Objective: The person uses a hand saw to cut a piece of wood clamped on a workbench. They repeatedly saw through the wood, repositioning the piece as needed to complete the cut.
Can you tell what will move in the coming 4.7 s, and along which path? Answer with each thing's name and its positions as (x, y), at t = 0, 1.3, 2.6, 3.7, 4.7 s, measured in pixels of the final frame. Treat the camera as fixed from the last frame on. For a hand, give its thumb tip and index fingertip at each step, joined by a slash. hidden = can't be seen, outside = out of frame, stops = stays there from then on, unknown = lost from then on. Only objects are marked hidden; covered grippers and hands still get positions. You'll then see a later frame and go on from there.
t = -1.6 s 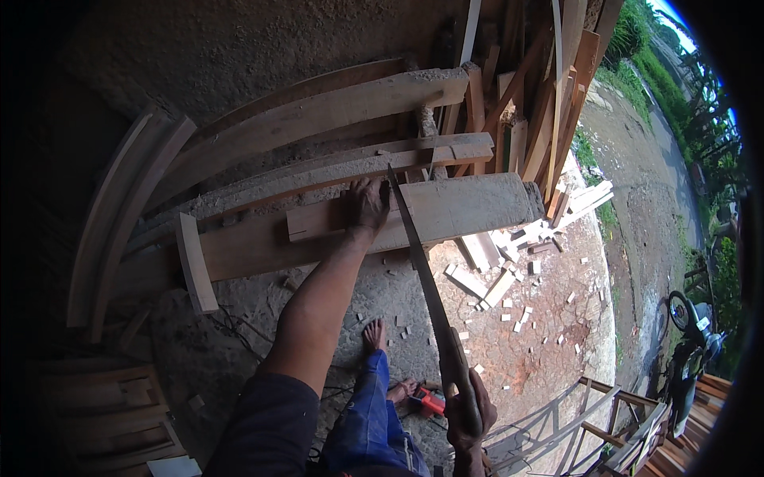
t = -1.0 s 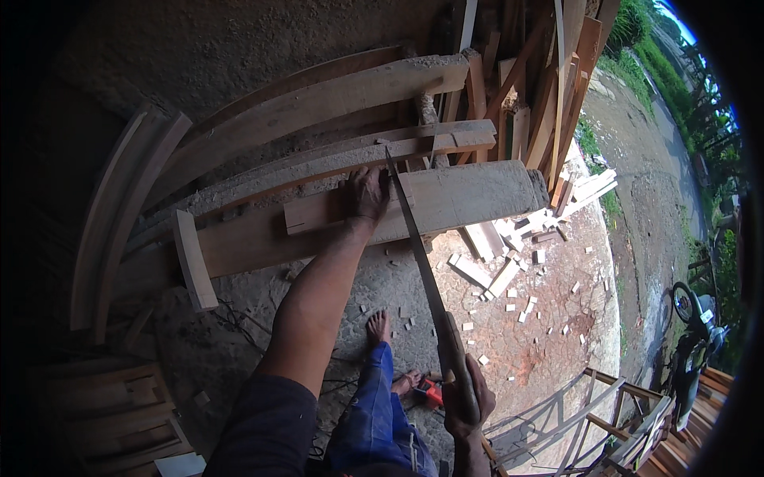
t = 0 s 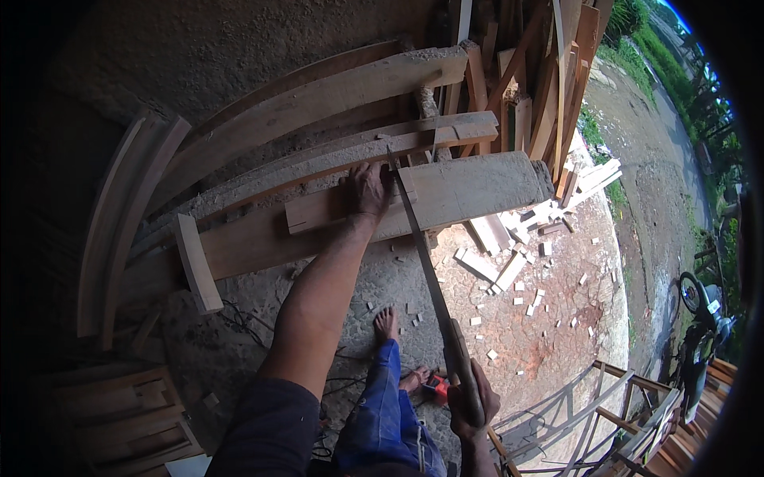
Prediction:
hand saw with wooden handle: (433, 286) (429, 261) (420, 216) (417, 226) (414, 217)
right hand: (450, 385)/(470, 359) (442, 357)/(465, 331) (425, 286)/(444, 255) (427, 299)/(444, 271) (423, 289)/(442, 260)

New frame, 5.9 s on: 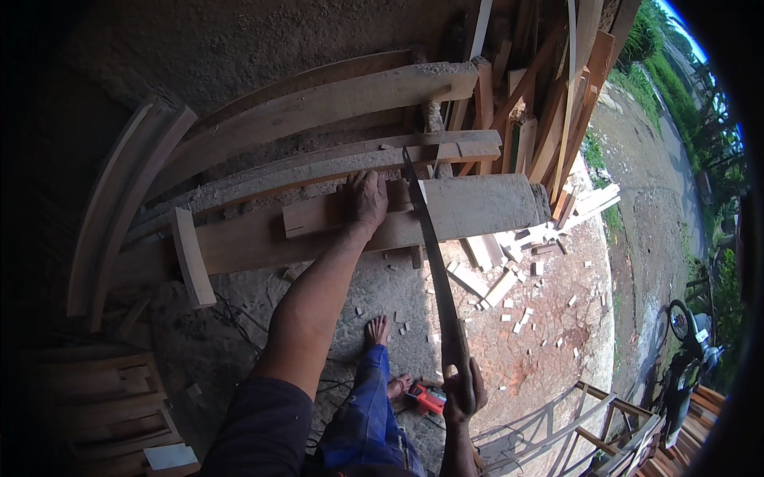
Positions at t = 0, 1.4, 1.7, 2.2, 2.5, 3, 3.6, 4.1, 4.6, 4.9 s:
hand saw with wooden handle: (439, 277) (436, 302) (426, 250) (424, 240) (442, 326) (431, 228) (550, 261) (526, 315) (521, 321) (518, 328)
short flat wooden board: (343, 210) (351, 222) (349, 221) (352, 218) (349, 221) (346, 216) (440, 238) (380, 219) (359, 207) (349, 199)
left hand: (380, 180)/(376, 179) (379, 227)/(378, 202) (381, 227)/(379, 199) (384, 230)/(382, 203) (382, 227)/(380, 201) (373, 219)/(374, 194) (477, 251)/(473, 228) (396, 225)/(405, 203) (397, 225)/(398, 183) (376, 218)/(375, 180)
right hand: (448, 379)/(473, 359) (441, 401)/(469, 366) (430, 345)/(453, 310) (426, 335)/(448, 300) (448, 434)/(474, 405) (430, 360)/(469, 317) (513, 423)/(561, 400) (511, 410)/(538, 388) (507, 408)/(514, 385) (499, 398)/(514, 371)

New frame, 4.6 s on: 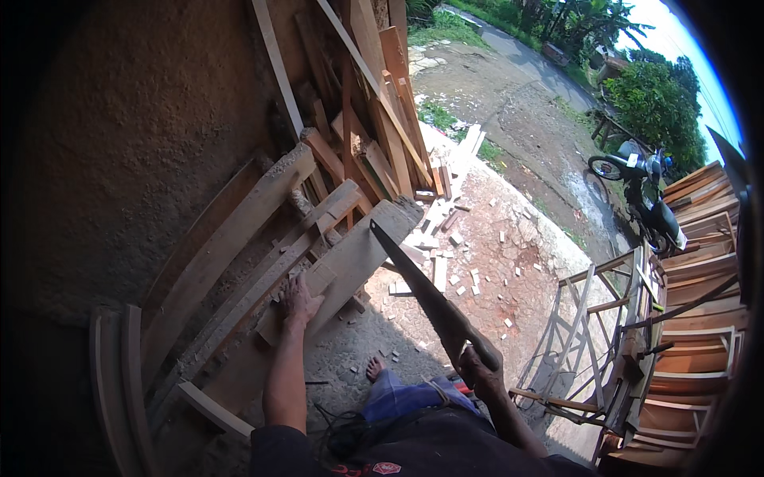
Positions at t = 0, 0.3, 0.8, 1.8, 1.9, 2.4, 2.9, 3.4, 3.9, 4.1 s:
hand saw with wooden handle: (432, 298) (430, 304) (430, 304) (425, 305) (426, 305) (421, 306) (377, 291) (359, 307) (359, 314) (359, 315)
short flat wooden board: (290, 305) (280, 305) (284, 296) (291, 291) (290, 290) (287, 291) (274, 305) (282, 315) stops
left hand: (322, 298)/(301, 271) (306, 304)/(286, 280) (303, 301)/(284, 275) (309, 296)/(288, 271) (309, 296)/(288, 270) (305, 299)/(284, 276) (294, 278)/(281, 275) (294, 279)/(291, 283) (294, 273)/(292, 279) (296, 272)/(292, 279)
right hand: (467, 350)/(464, 334) (456, 349)/(455, 327) (449, 350)/(453, 322) (444, 354)/(448, 329) (443, 354)/(448, 328) (439, 358)/(443, 333) (419, 360)/(425, 326) (416, 361)/(416, 335) stops

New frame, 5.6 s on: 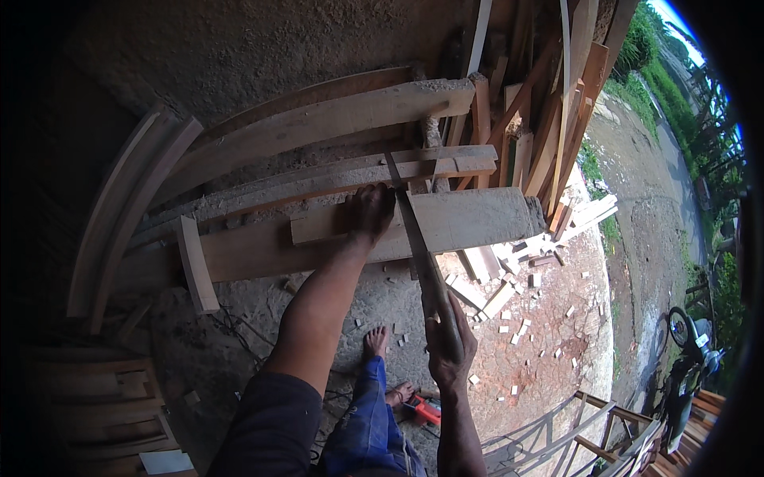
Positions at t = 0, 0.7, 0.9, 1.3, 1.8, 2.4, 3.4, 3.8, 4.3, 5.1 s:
hand saw with wooden handle: (421, 255) (425, 294) (423, 264) (430, 320) (429, 322) (421, 255) (415, 244) (416, 276) (417, 276) (417, 299)
left hand: (391, 191)/(384, 196) (389, 190)/(381, 194) (393, 191)/(385, 194) (388, 191)/(382, 196) (385, 191)/(379, 195) (391, 192)/(386, 194) (388, 195)/(388, 193) (381, 193)/(380, 193) (383, 194)/(383, 190) (377, 199)/(376, 194)
right hand: (427, 322)/(447, 296) (433, 387)/(458, 362) (431, 355)/(455, 327) (441, 414)/(460, 392) (432, 409)/(452, 392) (424, 333)/(443, 310) (416, 311)/(435, 287) (420, 365)/(438, 348) (419, 362)/(437, 344) (419, 395)/(440, 376)

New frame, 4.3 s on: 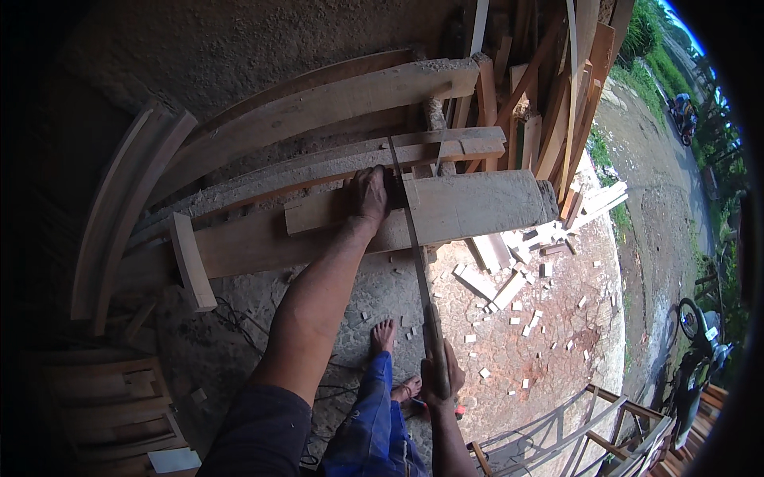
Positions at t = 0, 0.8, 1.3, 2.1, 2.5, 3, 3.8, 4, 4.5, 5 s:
hand saw with wooden handle: (420, 267) (421, 292) (419, 277) (412, 227) (416, 259) (433, 165) (486, 274) (494, 295) (504, 311) (505, 320)
short flat wooden board: (344, 206) (340, 206) (339, 207) (342, 208) (335, 212) (333, 211) (370, 204) (369, 203) (357, 218) (345, 232)
left hand: (381, 180)/(382, 176) (376, 186)/(374, 180) (372, 182)/(375, 178) (384, 187)/(378, 190) (379, 184)/(376, 193) (375, 176)/(369, 185) (408, 190)/(402, 180) (378, 212)/(368, 181) (381, 237)/(388, 205) (340, 231)/(343, 205)
right hand: (424, 360)/(444, 340) (424, 396)/(447, 375) (427, 378)/(450, 361) (422, 322)/(442, 288) (431, 374)/(456, 335) (435, 296)/(477, 249) (452, 366)/(491, 338) (457, 382)/(498, 356) (460, 396)/(502, 372) (461, 403)/(501, 380)

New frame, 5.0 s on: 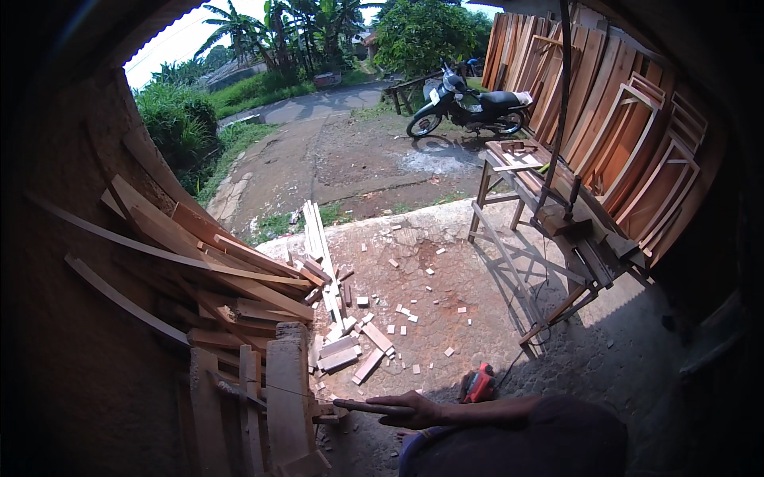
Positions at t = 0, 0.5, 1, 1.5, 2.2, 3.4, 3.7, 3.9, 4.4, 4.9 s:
hand saw with wooden handle: (327, 402) (308, 417) (300, 427) (301, 432) (308, 436) (315, 439) (310, 439) (323, 436) (317, 439) (299, 443)
short flat wooden board: (303, 465) (280, 466) (285, 469) (290, 468) (286, 471) stops
left hand: (302, 468)/(283, 463) (290, 462)/(265, 460) (298, 463)/(268, 459) (300, 453)/(271, 453) (268, 444)/(272, 449) (264, 442)/(269, 449) (262, 443)/(268, 449) (264, 442)/(269, 448) (264, 443)/(268, 449) (268, 447)/(270, 449)
right hand: (384, 423)/(369, 401) (369, 432)/(351, 412) (357, 436)/(336, 417) (360, 433)/(342, 415) (368, 434)/(352, 419) (374, 435)/(353, 421) (367, 436)/(349, 422) (381, 432)/(362, 418) (379, 438)/(362, 422) (336, 446)/(320, 431)

